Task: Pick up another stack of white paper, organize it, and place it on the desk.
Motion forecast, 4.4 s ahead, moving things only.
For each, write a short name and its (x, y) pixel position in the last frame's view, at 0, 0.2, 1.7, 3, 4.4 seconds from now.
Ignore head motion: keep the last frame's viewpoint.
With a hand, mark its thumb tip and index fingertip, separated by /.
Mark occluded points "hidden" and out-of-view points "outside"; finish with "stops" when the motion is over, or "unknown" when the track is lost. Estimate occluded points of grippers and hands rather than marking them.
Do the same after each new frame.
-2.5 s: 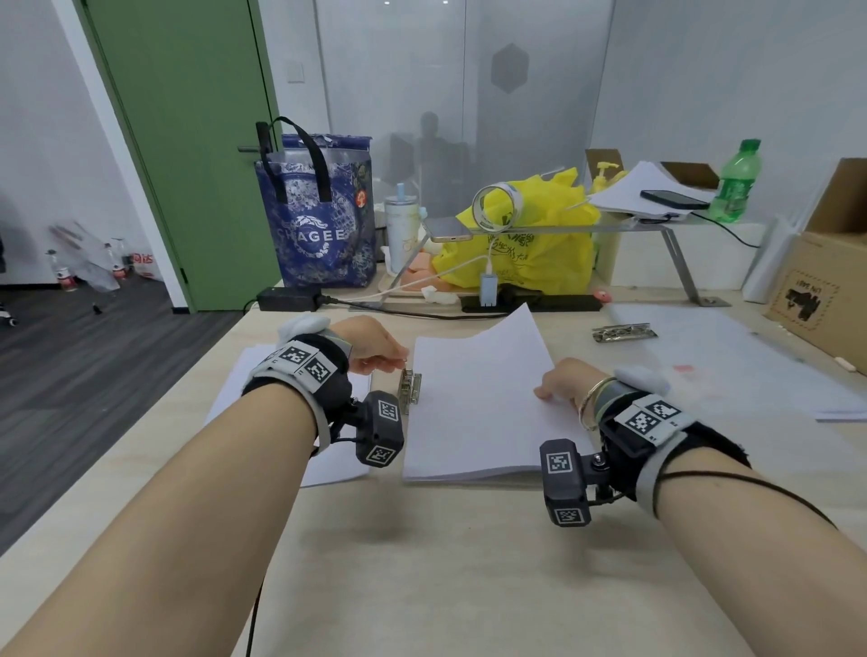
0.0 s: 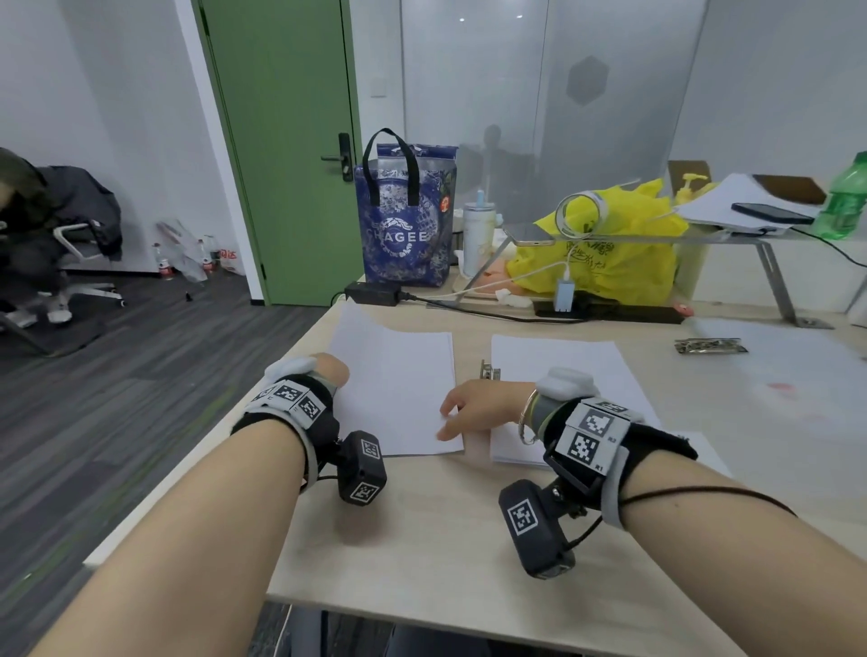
stack of white paper: hidden (391, 387) (657, 370) (572, 363) (623, 300)
right hand: (438, 433)/(445, 411) (438, 433)/(446, 403) (736, 360)/(728, 363) (645, 362)/(633, 358) (716, 266)/(717, 241)

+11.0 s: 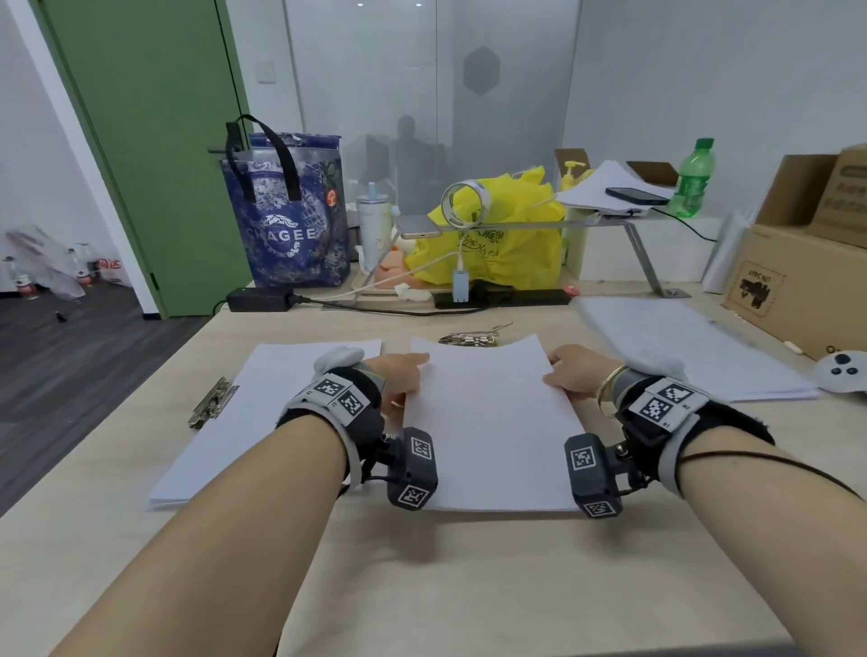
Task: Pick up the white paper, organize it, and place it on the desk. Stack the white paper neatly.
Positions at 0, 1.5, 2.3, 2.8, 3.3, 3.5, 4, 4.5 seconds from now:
stack of white paper: (264, 413) (264, 413) (264, 413) (264, 413) (264, 413) (264, 413) (264, 413) (293, 392)
stack of white paper: (490, 423) (475, 414) (463, 427) stops
translucent folder with metal clips: (396, 427) (396, 427) (396, 427) (396, 427) (396, 427) (396, 427) (396, 427) (381, 402)
left hand: (411, 387)/(431, 359) (430, 396)/(424, 355) (432, 396)/(426, 356) (423, 388)/(420, 355) (284, 390)/(256, 358) (249, 414)/(206, 398) (259, 430)/(213, 428) (218, 377)/(216, 353)
right hand: (550, 379)/(548, 380) (478, 314)/(480, 305) (451, 346)/(448, 351) (445, 351)/(453, 319) (406, 406)/(413, 354) (369, 459)/(366, 394) (366, 465)/(374, 419) (362, 444)/(383, 410)

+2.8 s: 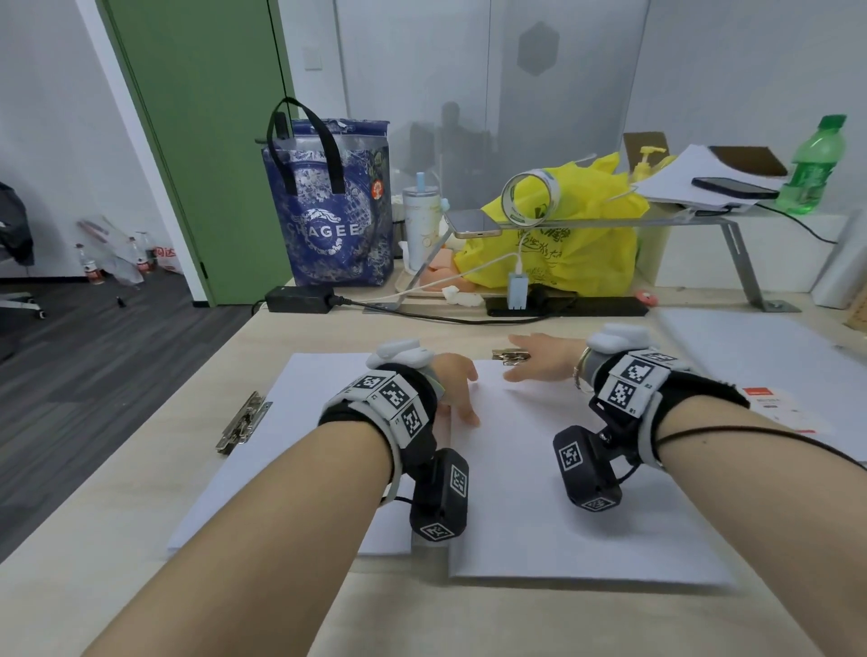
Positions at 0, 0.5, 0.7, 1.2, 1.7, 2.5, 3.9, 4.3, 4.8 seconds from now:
stack of white paper: (298, 427) (298, 427) (298, 427) (298, 427) (332, 440) (505, 399) (632, 468) (664, 399) outside
translucent folder with metal clips: (440, 427) (440, 427) (440, 427) (440, 427) (456, 435) (487, 425) (606, 438) (626, 374) (805, 333)
left hand: (478, 420)/(474, 376) (321, 416)/(292, 376) (281, 445)/(236, 421) (291, 463)/(243, 454) (247, 404)/(247, 373) (492, 232)/(490, 292) (555, 446)/(526, 435) (569, 359)/(563, 373) (743, 350)/(750, 355)
right hand: (504, 374)/(512, 334) (463, 450)/(470, 380) (419, 520)/(414, 429) (415, 525)/(423, 459) (411, 502)/(434, 451) (483, 462)/(460, 426) (709, 572)/(692, 485) (746, 487)/(737, 452) outside

